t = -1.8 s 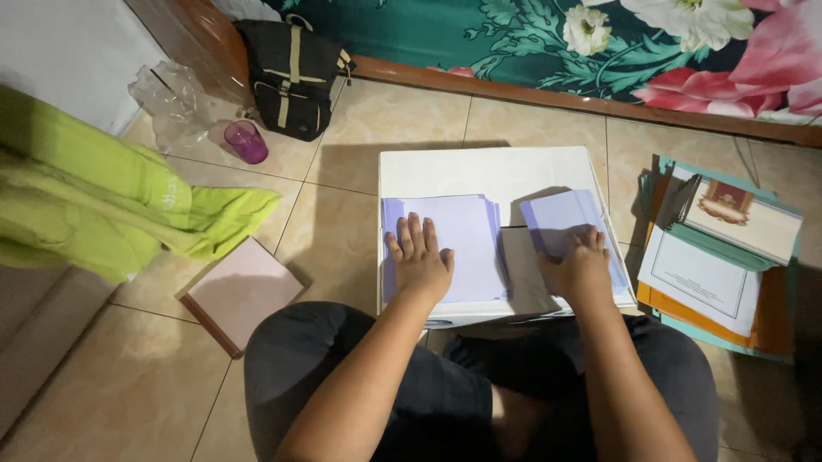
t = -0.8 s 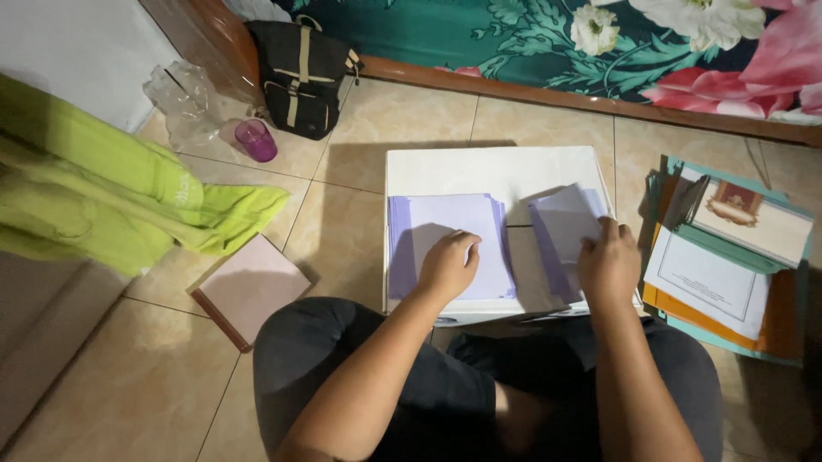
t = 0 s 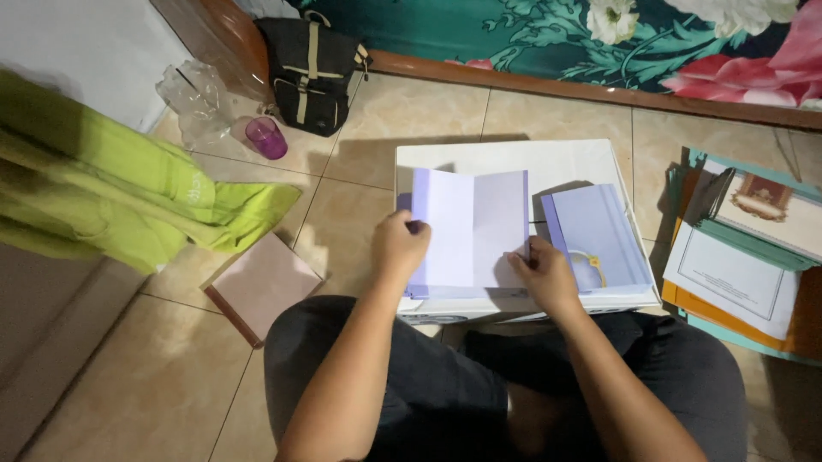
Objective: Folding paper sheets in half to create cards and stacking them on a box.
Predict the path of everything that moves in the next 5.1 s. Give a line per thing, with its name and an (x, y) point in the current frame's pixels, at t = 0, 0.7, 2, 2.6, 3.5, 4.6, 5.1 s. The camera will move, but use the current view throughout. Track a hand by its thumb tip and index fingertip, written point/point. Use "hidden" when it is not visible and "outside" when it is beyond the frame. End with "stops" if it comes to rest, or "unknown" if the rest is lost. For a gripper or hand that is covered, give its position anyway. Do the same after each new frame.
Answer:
lavender folded card: (473, 230) (460, 244) (448, 241) (448, 241) hidden hidden hidden
lavender folded card: (590, 239) (590, 239) (590, 229) (494, 227) (459, 241) (458, 244) (447, 243)
left hand: (425, 229)/(420, 235) (477, 261)/(481, 235) (470, 246)/(470, 220) (493, 233)/(492, 252) (410, 231)/(405, 235) (467, 242)/(462, 214) (466, 243)/(461, 215)
right hand: (513, 259)/(520, 247) (496, 278)/(504, 249) (581, 243)/(577, 243) (487, 268)/(505, 241) (514, 263)/(518, 242) (506, 274)/(509, 261) (556, 260)/(595, 222)

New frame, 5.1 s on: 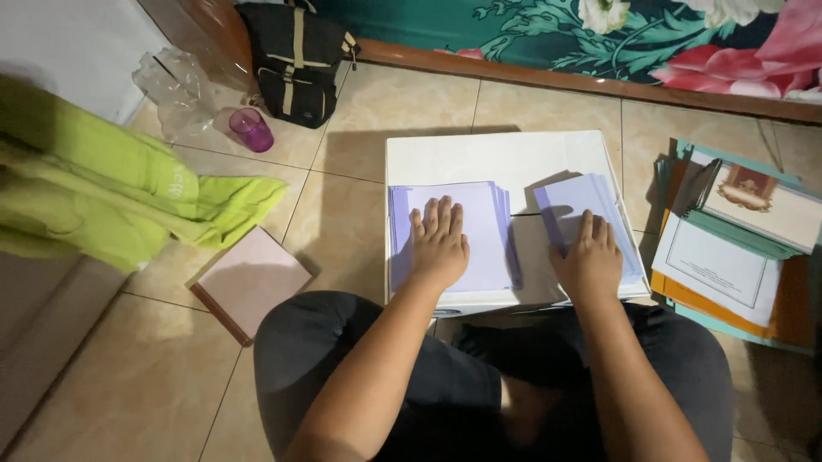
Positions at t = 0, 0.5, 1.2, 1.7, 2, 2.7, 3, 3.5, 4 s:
lavender folded card: (581, 228) (580, 229) (560, 218) (495, 231) (476, 212) (450, 235) stops
left hand: (462, 236)/(457, 207) (462, 235)/(458, 208) (489, 230)/(481, 210) (484, 232)/(491, 230) (426, 214)/(424, 216) (473, 249)/(465, 218) (459, 226)/(454, 199) (479, 245)/(474, 217) (482, 246)/(478, 218)
right hand: (551, 252)/(589, 214) (571, 246)/(617, 215) (590, 222)/(598, 210) (507, 244)/(508, 235) (521, 245)/(523, 245) (496, 263)/(501, 234) (494, 264)/(500, 236) (565, 252)/(598, 224) (567, 249)/(618, 219)

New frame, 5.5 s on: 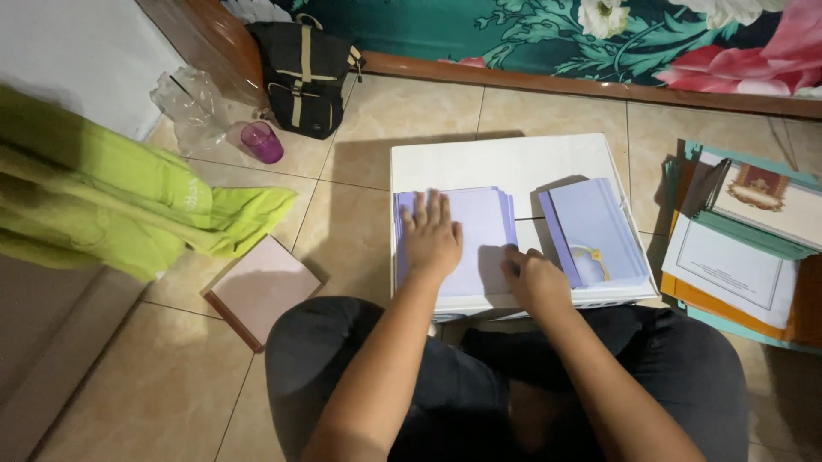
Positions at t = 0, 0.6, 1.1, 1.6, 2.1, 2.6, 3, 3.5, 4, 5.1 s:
lavender folded card: (590, 234) (590, 234) (590, 234) (578, 232) (524, 223) (473, 230) (448, 242) (453, 244) (430, 230) (430, 230)
lavender folded card: hidden hidden hidden hidden hidden (580, 233) (580, 233) (580, 233) (580, 233) (481, 218)
left hand: (456, 222)/(444, 198) (474, 248)/(456, 220) unknown
right hand: (506, 265)/(507, 256) (534, 257)/(546, 238) (565, 259)/(617, 222) (598, 246)/(615, 227) (563, 238)/(580, 204) (525, 249)/(526, 245) (507, 264)/(503, 249) (503, 267)/(503, 266) (561, 257)/(606, 230) (523, 258)/(524, 230)

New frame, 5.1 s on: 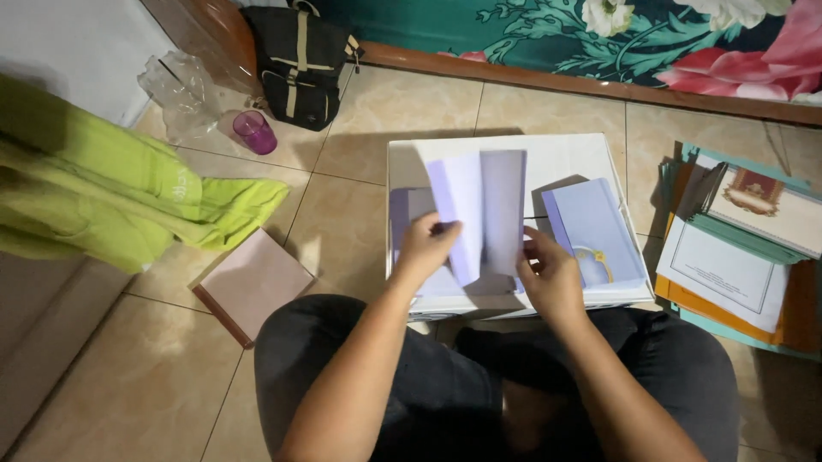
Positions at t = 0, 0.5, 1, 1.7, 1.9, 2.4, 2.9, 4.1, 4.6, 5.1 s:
lavender folded card: (479, 216) (454, 243) (449, 238) (442, 238) (442, 238) (442, 238) (442, 238) hidden hidden hidden
lavender folded card: (587, 234) (587, 234) (587, 234) (587, 231) (584, 229) (566, 219) (496, 231) (447, 242) (441, 240) (441, 240)
left hand: (464, 227)/(458, 229) (450, 239)/(446, 213) (472, 275)/(474, 246) (468, 237)/(460, 209) (466, 236)/(459, 209) (497, 239)/(484, 215) (491, 231)/(490, 240) (466, 239)/(464, 213) stops
right hand: (520, 257)/(522, 229) (500, 270)/(507, 260) (498, 274)/(498, 266) (571, 256)/(620, 233) (569, 255)/(619, 223) (579, 232)/(606, 203) (492, 260)/(518, 231) (493, 272)/(501, 255) (548, 256)/(563, 255) (555, 255)/(615, 226)

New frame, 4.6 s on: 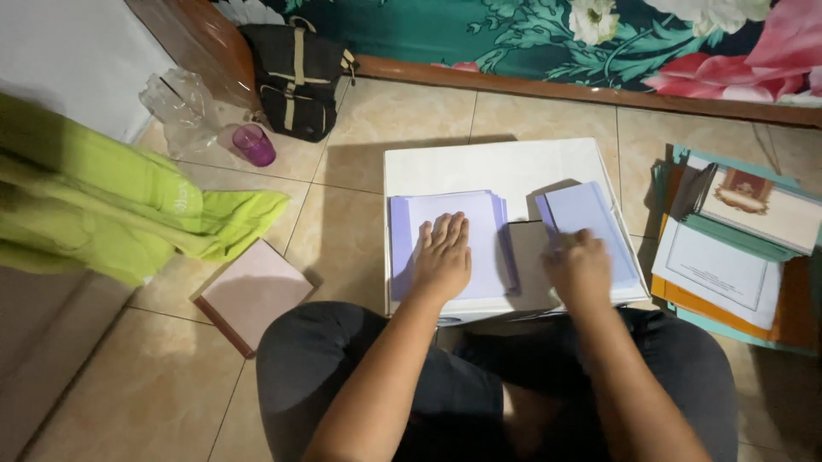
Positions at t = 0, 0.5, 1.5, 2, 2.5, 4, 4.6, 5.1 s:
lavender folded card: (582, 232) (582, 232) (518, 227) (477, 220) (448, 244) stops
lavender folded card: hidden hidden (579, 229) (579, 229) (579, 229) (579, 229) (577, 231) (564, 236)
left hand: (466, 249)/(464, 222) (467, 245)/(464, 218) (485, 227)/(487, 226) (431, 224)/(429, 223) (446, 233)/(446, 207) (462, 244)/(455, 217) (463, 245)/(456, 218) (476, 249)/(465, 229)
right hand: (548, 256)/(564, 255) (556, 255)/(613, 225) (542, 235)/(549, 224) (523, 257)/(524, 260) (500, 272)/(502, 265) (560, 253)/(610, 214) (565, 252)/(613, 212) (565, 241)/(600, 212)

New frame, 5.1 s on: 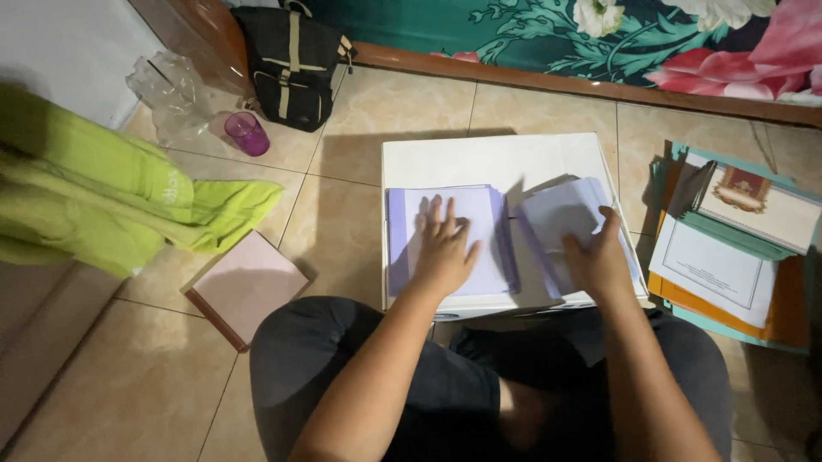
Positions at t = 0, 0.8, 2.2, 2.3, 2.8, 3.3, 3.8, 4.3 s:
lavender folded card: (568, 234) (451, 237) (444, 238) (444, 238) (444, 238) (444, 238) hidden hidden
lavender folded card: hidden (581, 232) (583, 227) (582, 226) (567, 220) (490, 226) (448, 239) (446, 238)
left hand: (478, 244)/(466, 225) (401, 226)/(397, 224) (466, 240)/(464, 212) (466, 238)/(464, 210) (490, 235)/(476, 215) (487, 229)/(486, 226) (402, 232)/(389, 208) (469, 250)/(472, 222)
right hand: (567, 238)/(602, 210) (502, 261)/(508, 241) (571, 247)/(628, 223) (568, 249)/(620, 226) (584, 228)/(610, 207) (491, 256)/(506, 232) (500, 263)/(505, 235) (495, 271)/(491, 251)

